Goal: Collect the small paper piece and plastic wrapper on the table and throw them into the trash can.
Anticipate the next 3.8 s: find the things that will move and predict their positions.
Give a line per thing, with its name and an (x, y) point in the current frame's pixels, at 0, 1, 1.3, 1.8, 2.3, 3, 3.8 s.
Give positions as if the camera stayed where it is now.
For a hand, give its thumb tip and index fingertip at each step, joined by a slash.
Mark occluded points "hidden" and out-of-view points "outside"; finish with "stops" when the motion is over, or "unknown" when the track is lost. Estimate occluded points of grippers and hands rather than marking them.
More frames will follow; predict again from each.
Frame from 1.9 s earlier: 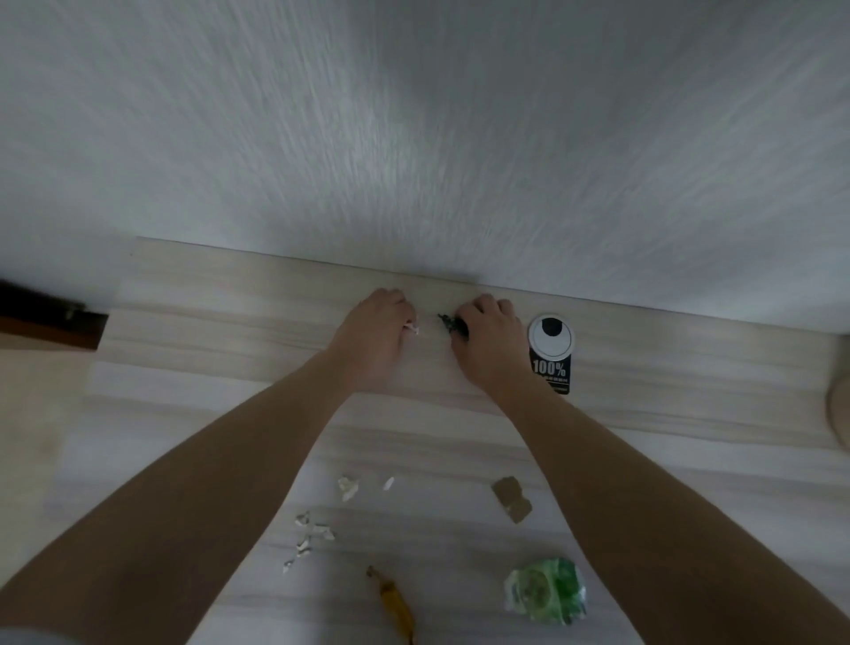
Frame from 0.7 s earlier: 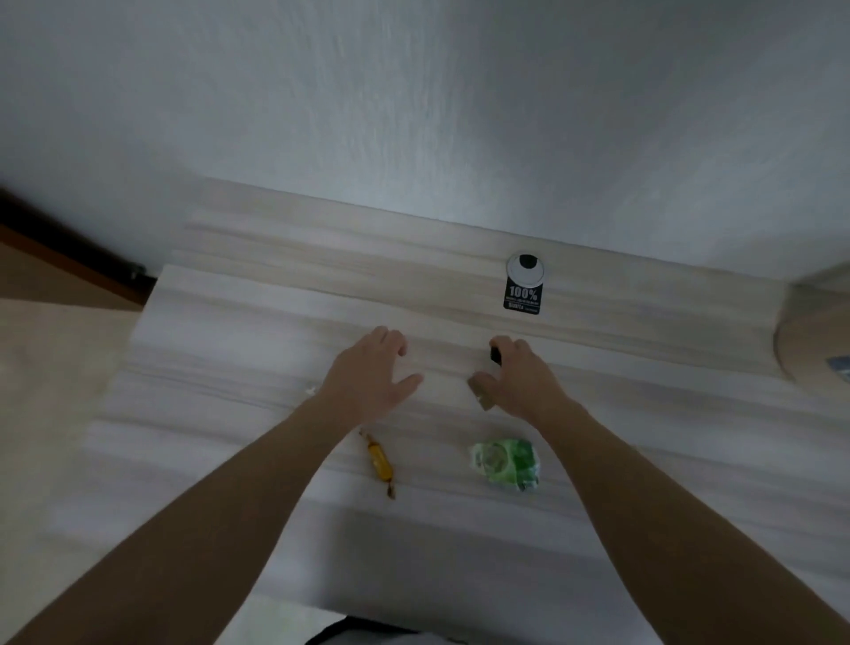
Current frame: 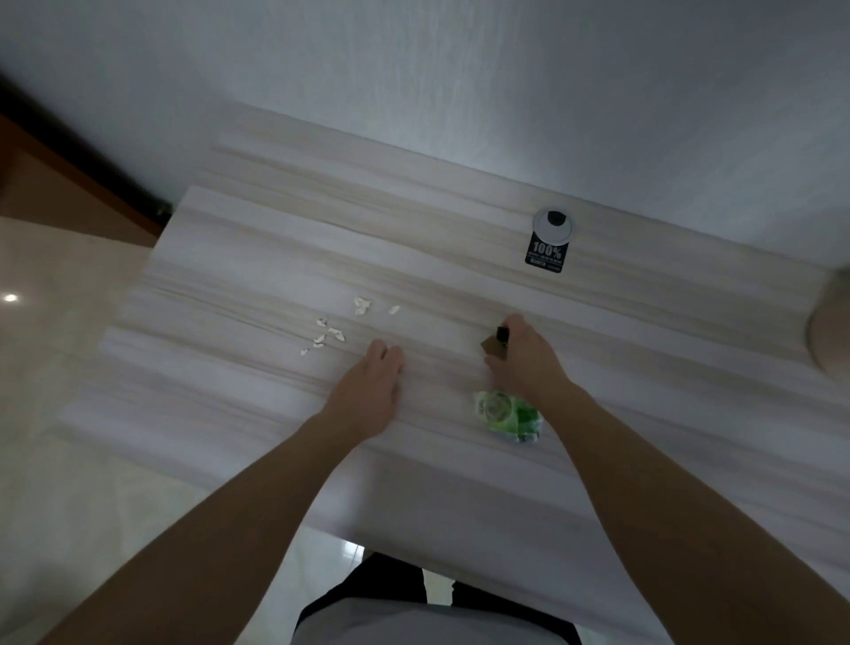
dark green wrapper: (502, 334) (622, 396) (639, 407) (690, 416) (819, 438) outside outside
light green plastic wrapper: (509, 415) (532, 419) (536, 419) (553, 404) (638, 368) outside outside
left hand: (391, 386)/(395, 372) (551, 447)/(519, 398) (553, 444)/(533, 402) (566, 416)/(552, 412) (645, 374)/(653, 381) outside outside
right hand: (489, 355)/(502, 336) (635, 409)/(633, 401) (656, 420)/(650, 406) (708, 439)/(702, 423) (844, 461)/(847, 453) outside outside

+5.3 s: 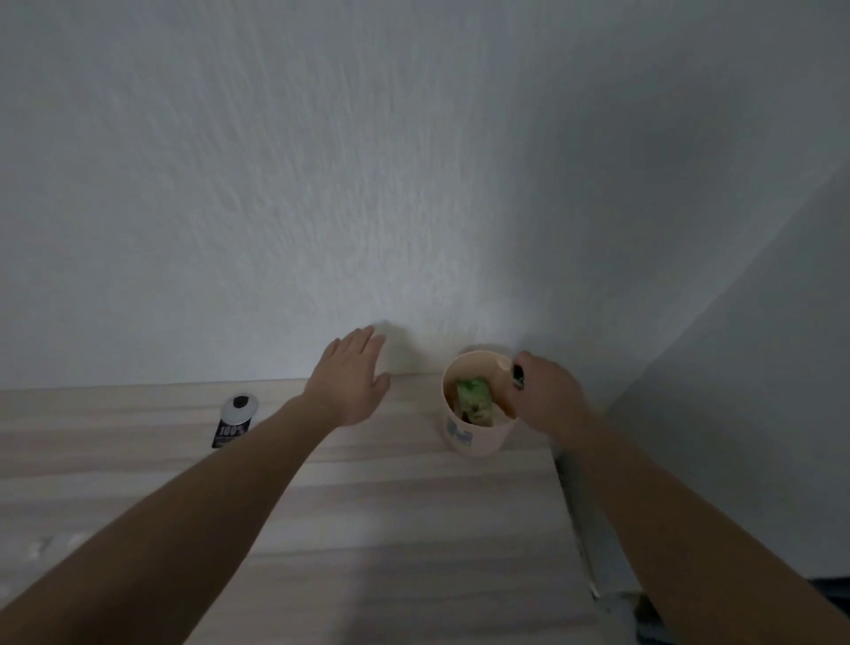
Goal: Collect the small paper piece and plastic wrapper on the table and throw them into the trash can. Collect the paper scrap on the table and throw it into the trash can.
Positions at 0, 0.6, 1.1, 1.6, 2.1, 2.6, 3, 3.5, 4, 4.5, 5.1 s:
dark green wrapper: (518, 375) (474, 408) (474, 408) (474, 408) (474, 408) hidden hidden hidden hidden hidden hidden
crumpled white paper scrap: (39, 547) (39, 547) (39, 547) (39, 547) (39, 547) (39, 547) (39, 547) (39, 547) (36, 548) outside hidden
left hand: (388, 370)/(380, 331) (358, 374)/(351, 337) (342, 391)/(334, 348) (280, 461)/(279, 409) (196, 517)/(207, 461) (17, 589)/(36, 528) outside outside (20, 560)/(28, 549) outside outside
right hand: (508, 379)/(516, 374) (472, 374)/(495, 327) (495, 396)/(515, 359) (447, 477)/(476, 428) (357, 594)/(390, 538) (217, 592)/(253, 529) (52, 602)/(101, 542) (49, 579)/(90, 530) (70, 551)/(90, 519) (71, 548)/(69, 549) (2, 575)/(13, 573)

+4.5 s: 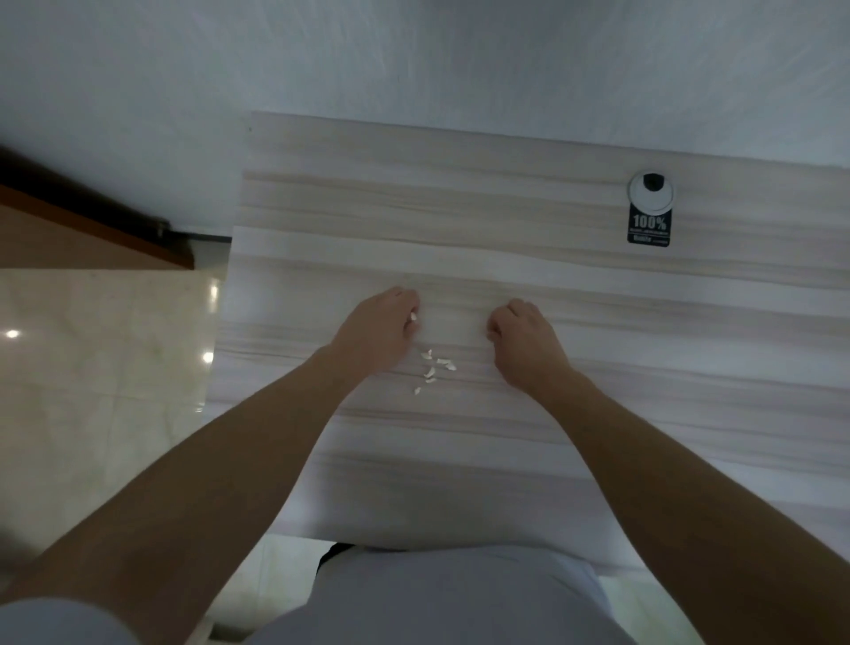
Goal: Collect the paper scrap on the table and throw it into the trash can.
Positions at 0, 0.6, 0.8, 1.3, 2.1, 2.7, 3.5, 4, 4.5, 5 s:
bunch of white paper shreds: (434, 368) (434, 368) (434, 368) (434, 368) (434, 368) (423, 384) hidden hidden hidden hidden
left hand: (407, 323)/(408, 318) (413, 353)/(415, 342) (424, 363)/(421, 344) (414, 350)/(408, 350) (394, 382)/(400, 380) (415, 395)/(410, 386) (390, 384)/(382, 388) (463, 408)/(459, 413) (719, 527)/(736, 545) outside
right hand: (502, 334)/(497, 334) (460, 352)/(457, 349) (448, 367)/(450, 346) (450, 359)/(458, 362) (448, 370)/(453, 377) (427, 384)/(433, 375) (471, 389)/(480, 396) (587, 448)/(598, 462) outside outside

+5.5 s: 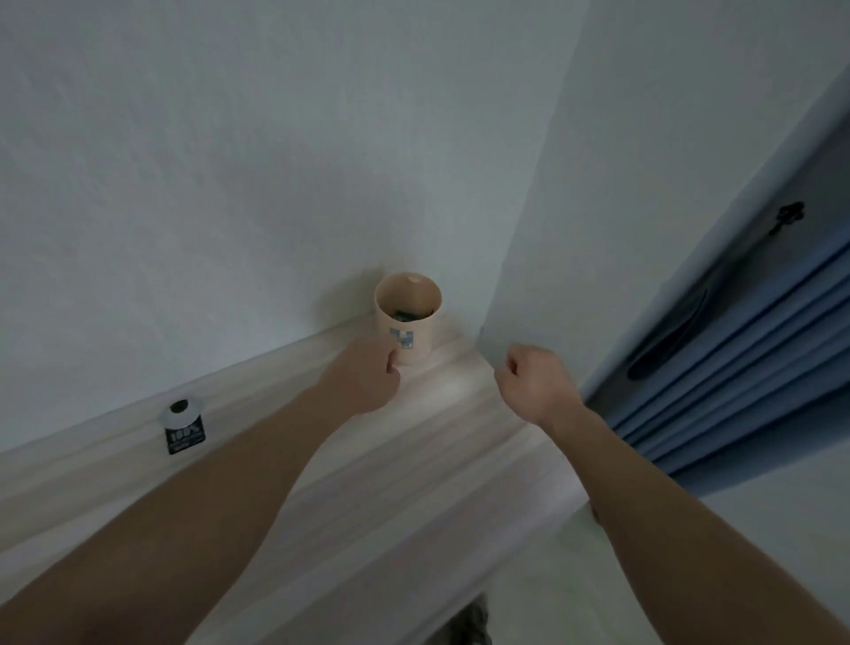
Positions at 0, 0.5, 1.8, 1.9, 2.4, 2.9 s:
left hand: (385, 368)/(384, 371) (410, 298)/(415, 295) (406, 273)/(391, 249) (396, 276)/(379, 250) (324, 293)/(303, 266) (319, 296)/(301, 271)
right hand: (506, 367)/(519, 379) (520, 303)/(536, 309) (498, 287)/(507, 290) (491, 285)/(499, 288) (420, 285)/(426, 283) (407, 282)/(403, 260)

